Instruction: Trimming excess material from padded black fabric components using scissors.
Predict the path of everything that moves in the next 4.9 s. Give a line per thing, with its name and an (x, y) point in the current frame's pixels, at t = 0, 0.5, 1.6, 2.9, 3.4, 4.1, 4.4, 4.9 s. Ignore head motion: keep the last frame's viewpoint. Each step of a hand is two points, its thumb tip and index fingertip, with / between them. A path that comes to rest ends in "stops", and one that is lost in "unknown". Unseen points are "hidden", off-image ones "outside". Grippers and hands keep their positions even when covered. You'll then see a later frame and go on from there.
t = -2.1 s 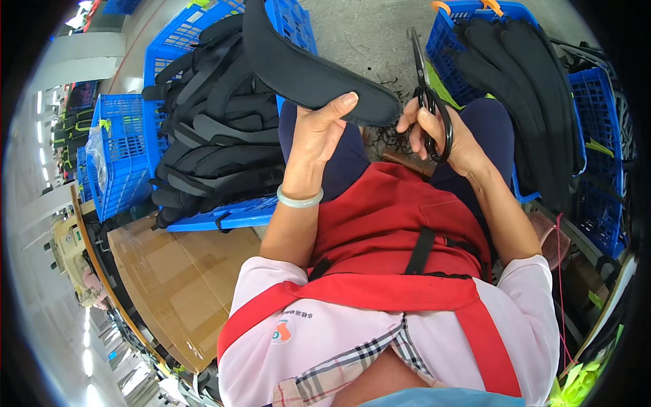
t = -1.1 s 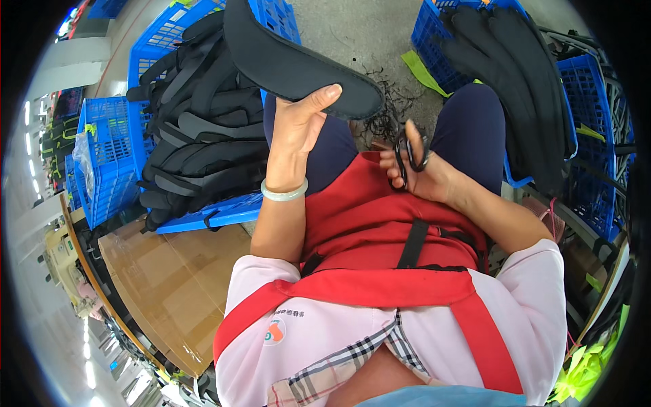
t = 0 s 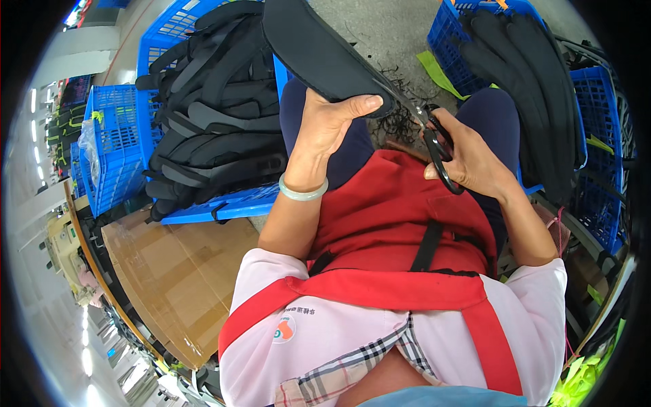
black-handled scissors: (425, 122) (427, 125) (421, 121) (414, 110) (410, 107) stops
curved black padded strap: (313, 49) (315, 51) (326, 54) (327, 55) (331, 58) (338, 66) stops
left hand: (377, 100)/(368, 80) (381, 105)/(374, 84) (377, 99)/(372, 87) (363, 87)/(357, 74) (368, 87)/(360, 74) (371, 94)/(367, 81) (369, 95)/(366, 77) (367, 89)/(361, 76)
right hand: (419, 177)/(433, 133) (416, 172)/(433, 132) (409, 156)/(432, 134) (414, 135)/(426, 117) (415, 133)/(418, 104) (418, 144)/(424, 106) (409, 135)/(419, 113) (407, 143)/(417, 107)

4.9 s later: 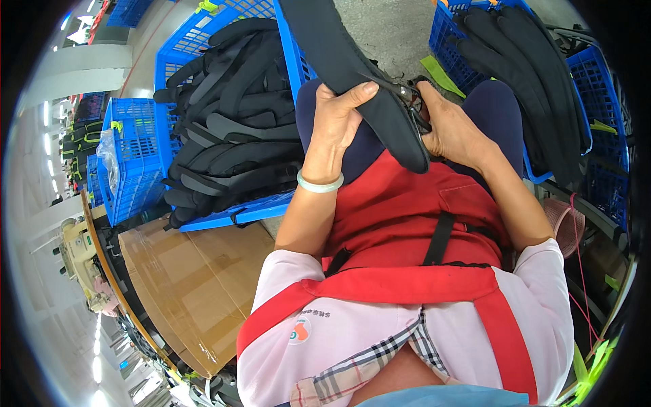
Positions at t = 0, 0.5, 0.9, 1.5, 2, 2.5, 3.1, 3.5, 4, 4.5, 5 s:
black-handled scissors: (411, 101) (411, 99) (411, 95) (413, 96) (423, 99) (424, 107) (423, 107) (414, 104) (410, 101) (465, 75) (543, 94)
curved black padded strap: (346, 66) (349, 67) (347, 72) (353, 77) (356, 84) (357, 89) (362, 103) (358, 90) (366, 100) (397, 78) (534, 107)
left hand: (372, 84)/(366, 73) (357, 73)/(353, 64) (369, 82)/(363, 72) (375, 86)/(370, 75) (367, 90)/(360, 77) (369, 96)/(361, 84) (359, 89)/(352, 77) (366, 95)/(363, 83) (363, 91)/(360, 81) (400, 95)/(395, 81) (433, 88)/(433, 63)
right hand: (415, 133)/(421, 100) (413, 123)/(422, 106) (410, 123)/(420, 103) (411, 124)/(418, 103) (422, 124)/(430, 102) (422, 141)/(429, 107) (421, 129)/(432, 113) (420, 129)/(421, 109) (412, 127)/(414, 112) (452, 96)/(477, 91) (531, 99)/(540, 103)

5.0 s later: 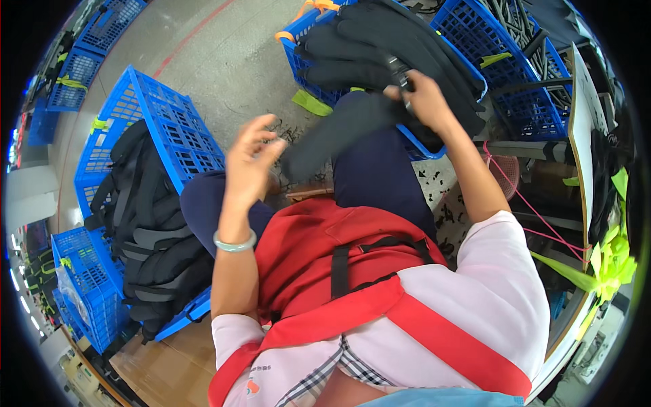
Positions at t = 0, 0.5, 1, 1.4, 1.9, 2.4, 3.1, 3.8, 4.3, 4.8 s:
black-handled scissors: (401, 77) (415, 59) (356, 69) (379, 66) (364, 70) (264, 120) (256, 166) (289, 200) (294, 205) (292, 209)
curved black padded strap: (356, 120) (377, 67) (309, 90) (309, 90) (309, 90) hidden hidden hidden hidden hidden
curved black padded strap: hidden hidden hidden hidden (187, 229) (129, 250) (169, 200) (184, 204) (182, 208) (181, 209)
left hand: (282, 144)/(273, 120) (259, 155)/(257, 139) (98, 327)/(102, 303) (173, 230)/(173, 249) (179, 230)/(181, 236) (86, 275)/(83, 261) (232, 203)/(224, 195) (238, 211)/(226, 201) (238, 219)/(223, 203) (237, 214)/(225, 208)
right hand: (390, 90)/(402, 87) (406, 65)/(412, 62) (351, 83)/(361, 79) (369, 77)/(380, 70) (357, 80)/(366, 74) (262, 149)/(265, 140) (242, 194)/(248, 185) (307, 240)/(302, 196) (312, 243)/(310, 201) (307, 246)/(308, 207)

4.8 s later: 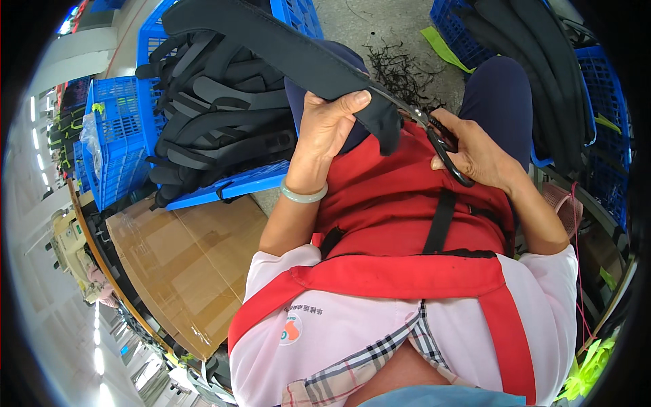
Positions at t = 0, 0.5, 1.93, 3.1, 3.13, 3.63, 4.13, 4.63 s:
black-handled scissors: (426, 123) (422, 119) (412, 106) (415, 103) (416, 102) (392, 94) (393, 86) (393, 84)
curved black padded strap: (295, 56) (300, 59) (302, 59) (309, 66) (311, 65) (310, 69) (316, 58) (311, 62)
left hand: (365, 94)/(354, 80) (363, 101)/(357, 78) (361, 89)/(351, 75) (331, 85)/(329, 69) (332, 86)/(331, 70) (347, 90)/(338, 77) (336, 77)/(335, 58) (339, 80)/(333, 66)
right hand: (427, 170)/(437, 131) (419, 161)/(437, 131) (401, 148)/(423, 118) (415, 133)/(426, 113) (417, 129)/(425, 109) (405, 126)/(407, 96) (397, 117)/(405, 93) (409, 123)/(411, 89)

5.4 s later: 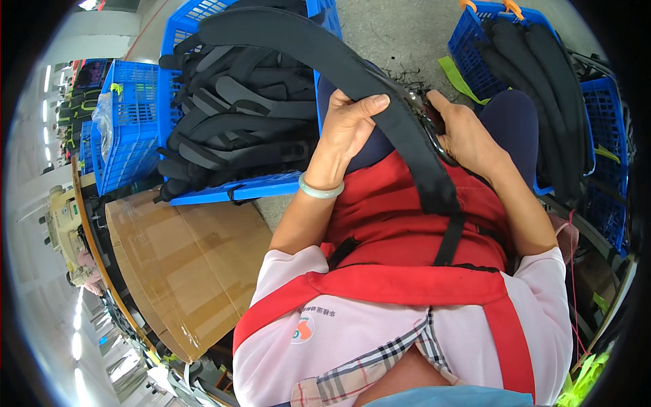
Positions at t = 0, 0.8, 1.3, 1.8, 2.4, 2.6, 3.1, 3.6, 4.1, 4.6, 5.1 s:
black-handled scissors: (420, 107) (421, 102) (423, 105) (420, 101) (414, 96) (410, 92) (416, 97) (412, 84) (418, 90) (420, 96) (424, 97)
curved black padded strap: (354, 77) (357, 72) (355, 74) (357, 76) (354, 69) (352, 73) (356, 71) (356, 65) (359, 68) (351, 61) (351, 60)
left hand: (384, 101)/(379, 85) (380, 87)/(373, 76) (375, 88)/(367, 75) (382, 93)/(374, 81) (369, 79)/(363, 70) (366, 84)/(363, 73) (365, 78)/(361, 66) (369, 72)/(363, 62) (368, 72)/(365, 65) (374, 75)/(371, 62) (377, 74)/(377, 61)
right hand: (427, 130)/(432, 110) (431, 131)/(432, 102) (436, 140)/(435, 108) (427, 128)/(430, 107) (420, 126)/(425, 102) (421, 125)/(422, 94) (417, 115)/(423, 99) (418, 117)/(423, 86) (421, 116)/(426, 93) (414, 133)/(426, 92) (408, 118)/(429, 105)

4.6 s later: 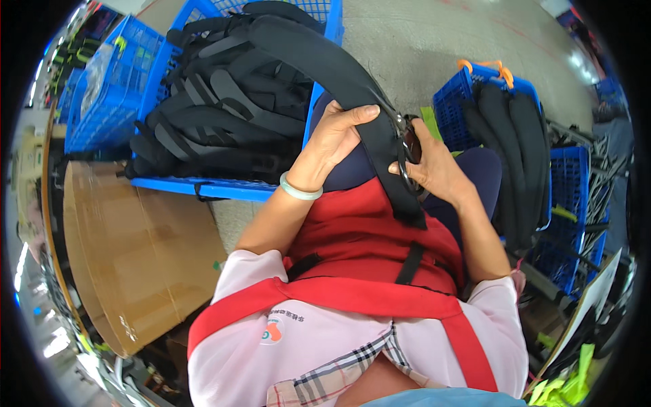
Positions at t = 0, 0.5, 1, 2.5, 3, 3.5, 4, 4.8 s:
black-handled scissors: (404, 136) (408, 138) (407, 138) (410, 127) (478, 104) (467, 127) (528, 134) (437, 146)
curved black padded strap: (356, 92) (355, 90) (352, 85) (368, 95) (439, 125) (421, 146) (467, 117) (339, 66)
left hand: (372, 109)/(372, 97) (374, 108)/(377, 97) (367, 97)/(367, 87) (382, 106)/(383, 94) (430, 152)/(423, 140) (432, 131)/(427, 108) (424, 134)/(425, 118) (397, 109)/(392, 90)
right hand: (391, 168)/(409, 135) (389, 154)/(409, 146) (398, 160)/(411, 149) (395, 146)/(411, 130) (449, 106)/(461, 105) (441, 128)/(447, 134) (506, 115)/(515, 120) (418, 174)/(427, 155)

